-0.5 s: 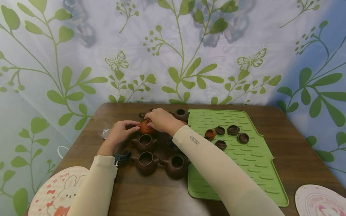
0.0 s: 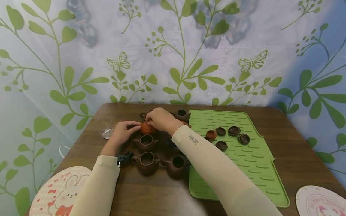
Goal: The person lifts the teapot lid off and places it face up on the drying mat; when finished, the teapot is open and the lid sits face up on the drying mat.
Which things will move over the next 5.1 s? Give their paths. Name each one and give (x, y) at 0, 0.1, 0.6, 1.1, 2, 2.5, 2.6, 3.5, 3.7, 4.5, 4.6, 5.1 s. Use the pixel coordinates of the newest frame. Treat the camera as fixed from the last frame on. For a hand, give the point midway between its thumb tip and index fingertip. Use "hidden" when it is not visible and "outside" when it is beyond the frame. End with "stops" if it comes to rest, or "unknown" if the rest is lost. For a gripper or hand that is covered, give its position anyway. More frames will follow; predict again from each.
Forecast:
orange clay teapot lid: (146, 125) (146, 125) (146, 125) (147, 125) (155, 122) (165, 118) (167, 118) (186, 113) (188, 113) (210, 110) (211, 111) (211, 117)
right hand: (149, 123) (149, 123) (150, 123) (149, 122) (159, 120) (169, 116) (171, 116) (186, 110) (187, 112) (211, 108) (211, 109) (211, 116)

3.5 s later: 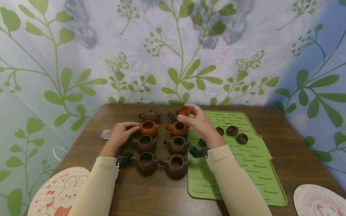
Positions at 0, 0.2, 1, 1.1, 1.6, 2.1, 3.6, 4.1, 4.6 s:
orange clay teapot lid: (184, 112) (187, 112) (208, 109) (209, 110) (209, 116) (208, 122) (206, 124) stops
right hand: (185, 109) (186, 111) (209, 108) (209, 109) (209, 115) (209, 122) (209, 119) (210, 118) (204, 115)

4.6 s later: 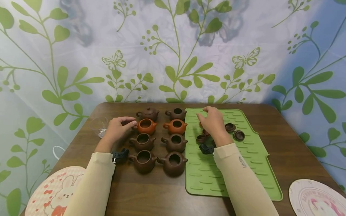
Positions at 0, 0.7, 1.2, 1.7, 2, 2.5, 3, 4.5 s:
dark brown clay teapot lid: (149, 111) (149, 111) (149, 111) (147, 109) (146, 107) (146, 107) (147, 109) (157, 106)
left hand: (137, 121) (138, 111) (141, 111) (142, 111) (142, 109) (143, 108) (142, 111) (143, 113)
right hand: (202, 112) (158, 107) (152, 107) (149, 107) (148, 106) (149, 105) (148, 105) (156, 104)

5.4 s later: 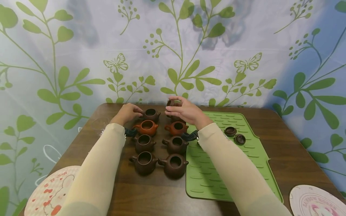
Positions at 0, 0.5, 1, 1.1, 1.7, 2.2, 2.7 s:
dark brown clay teapot lid: (172, 104) (189, 104) (207, 108) (209, 110) (225, 115) (237, 121) (240, 125)
right hand: (171, 103) (186, 104) (205, 109) (208, 110) (224, 116) (237, 121) (241, 125)

